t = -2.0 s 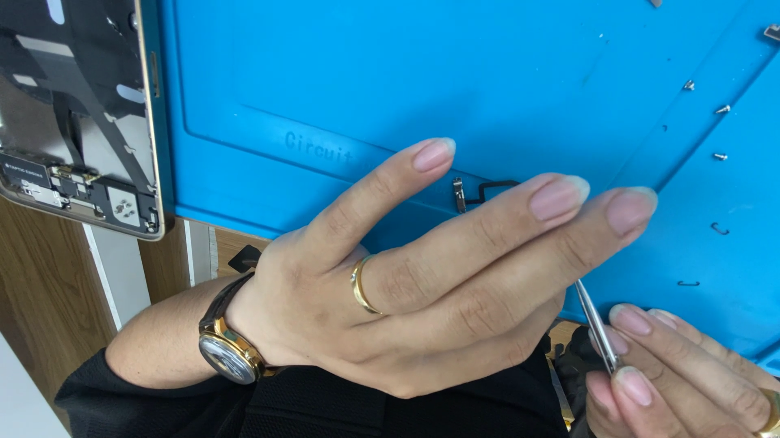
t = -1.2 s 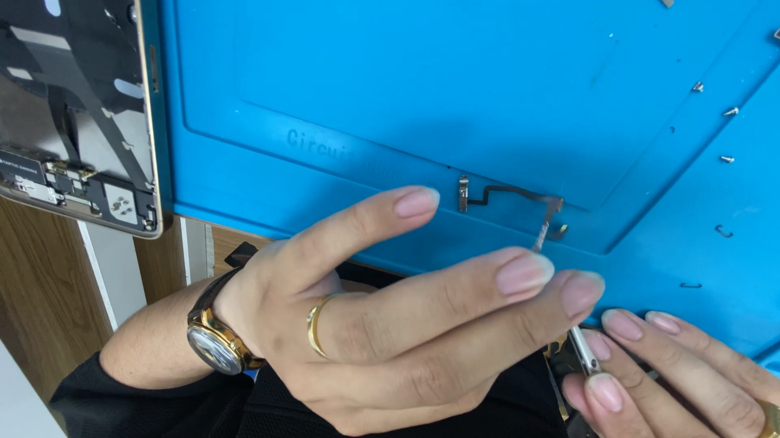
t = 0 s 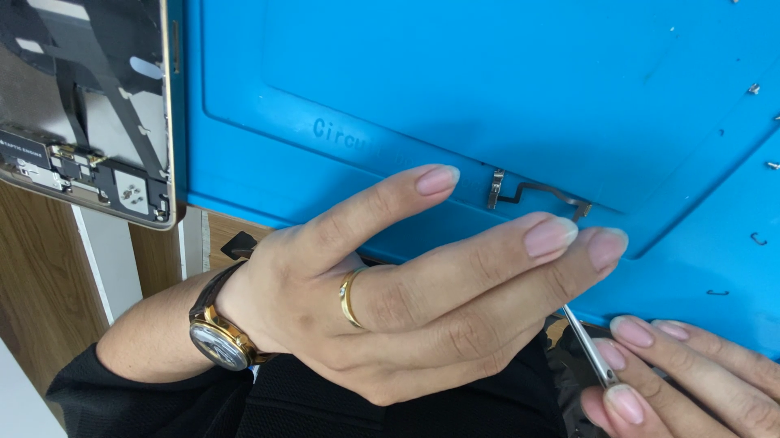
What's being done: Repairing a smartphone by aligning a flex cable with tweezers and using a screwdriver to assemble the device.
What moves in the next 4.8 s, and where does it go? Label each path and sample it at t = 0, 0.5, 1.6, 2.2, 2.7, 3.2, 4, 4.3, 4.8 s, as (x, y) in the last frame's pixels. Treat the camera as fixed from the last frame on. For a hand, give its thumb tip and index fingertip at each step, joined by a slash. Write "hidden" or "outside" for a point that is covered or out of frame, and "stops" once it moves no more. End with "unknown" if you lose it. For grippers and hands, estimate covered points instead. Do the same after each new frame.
metal tweezers: (598, 363) (606, 362) (599, 364) (613, 369) (609, 369) (617, 371) stops
left hand: (558, 304)/(598, 256) (530, 340)/(581, 271) (558, 302)/(594, 281) (533, 339)/(583, 274) (555, 304)/(593, 264) (538, 333)/(592, 263) (539, 331)/(598, 261) (554, 308)/(598, 261) (556, 306)/(600, 259)
right hand: (595, 412)/(611, 393) (601, 405)/(616, 391) (592, 414)/(600, 382) (624, 426)/(619, 394) (618, 429)/(622, 402) (630, 432)/(624, 401) outside/(627, 405) outside/(618, 398) (635, 431)/(615, 388)

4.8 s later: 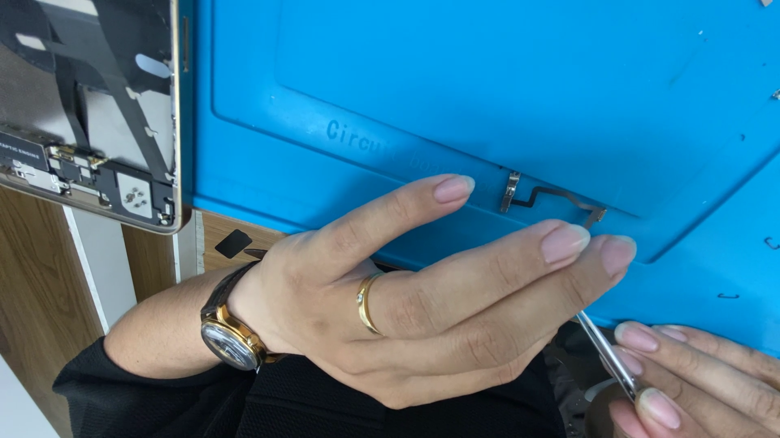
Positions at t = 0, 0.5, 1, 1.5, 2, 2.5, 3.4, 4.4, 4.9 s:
black flex cable: (587, 206) (588, 204) (592, 203) (472, 250) stops
metal tweezers: (617, 367) (619, 366) (625, 371) (574, 361) (547, 309) (561, 304) outside hidden hidden
left hand: (569, 310)/(612, 262) (560, 340)/(612, 266) (562, 346)/(612, 281) (414, 343)/(422, 327) (271, 315)/(348, 245) (306, 268)/(348, 239) (380, 366)/(381, 393) outside unknown
right hand: (635, 429)/(616, 387) (636, 434)/(611, 391) outside/(629, 393) (576, 423)/(603, 369) (577, 316)/(570, 291) (604, 347)/(603, 299) outside outside (707, 400)/(687, 390)

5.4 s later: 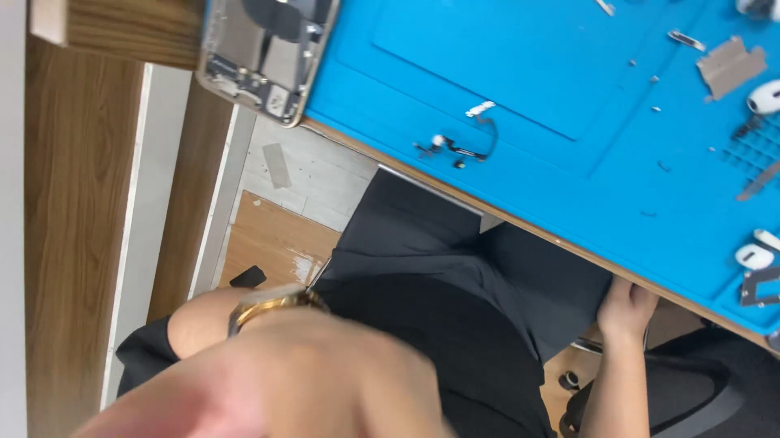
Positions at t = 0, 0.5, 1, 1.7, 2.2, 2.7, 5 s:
black flex cable: (467, 151) (467, 151) (467, 151) (518, 228) (554, 282) (555, 340) (674, 229)
gold phone housing with black charging pad: (271, 36) (271, 36) (271, 36) (271, 36) (332, 45) (328, 21) (499, 141)
left hand: outside (427, 188)/(420, 133) (385, 211)/(394, 206) outside outside outside (430, 182)/(364, 49)
right hand: (627, 258)/(617, 256) (565, 273)/(597, 245) (492, 152)/(471, 116) (450, 153)/(450, 136) (559, 321)/(543, 297) (560, 380)/(538, 358) (697, 271)/(683, 214)

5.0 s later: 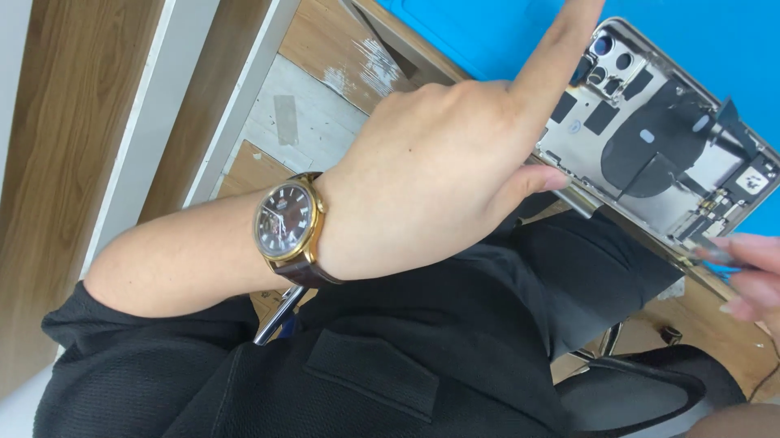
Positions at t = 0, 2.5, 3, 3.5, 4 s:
black flex cable: (714, 255) hidden outside stops
gold phone housing with black charging pad: (652, 140) (620, 119) stops
left hand: (566, 171)/outside (425, 102)/(453, 73) outside outside outside
right hand: (731, 298)/(730, 243) outside outside outside outside

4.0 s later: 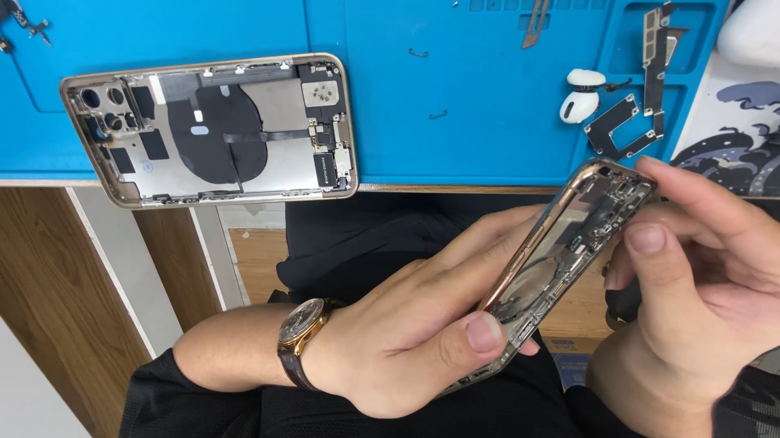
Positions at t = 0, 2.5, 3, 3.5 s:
gold phone housing with exposed round coil: (555, 268) (486, 226) (496, 265) (481, 251)
left hand: (493, 326)/(574, 227) (406, 224)/(491, 257) (421, 275)/(493, 334) (408, 252)/(483, 326)

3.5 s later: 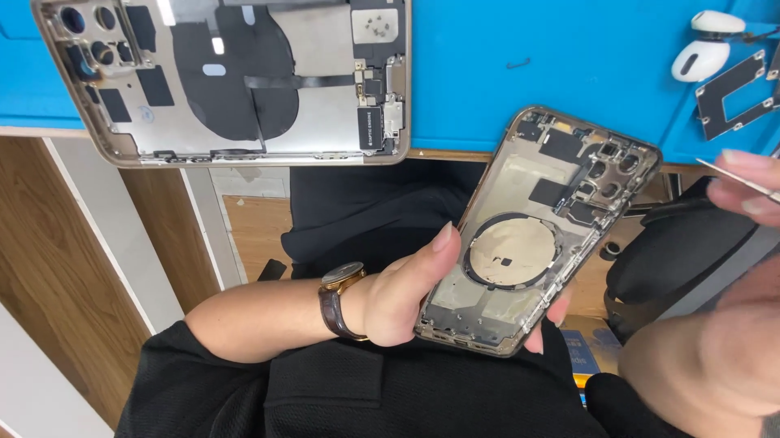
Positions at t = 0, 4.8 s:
gold phone housing with exposed round coil: (536, 231) (507, 219)
left hand: (448, 228)/(532, 314) (439, 227)/(522, 261)
right hand: (768, 270)/(727, 186) (775, 326)/outside

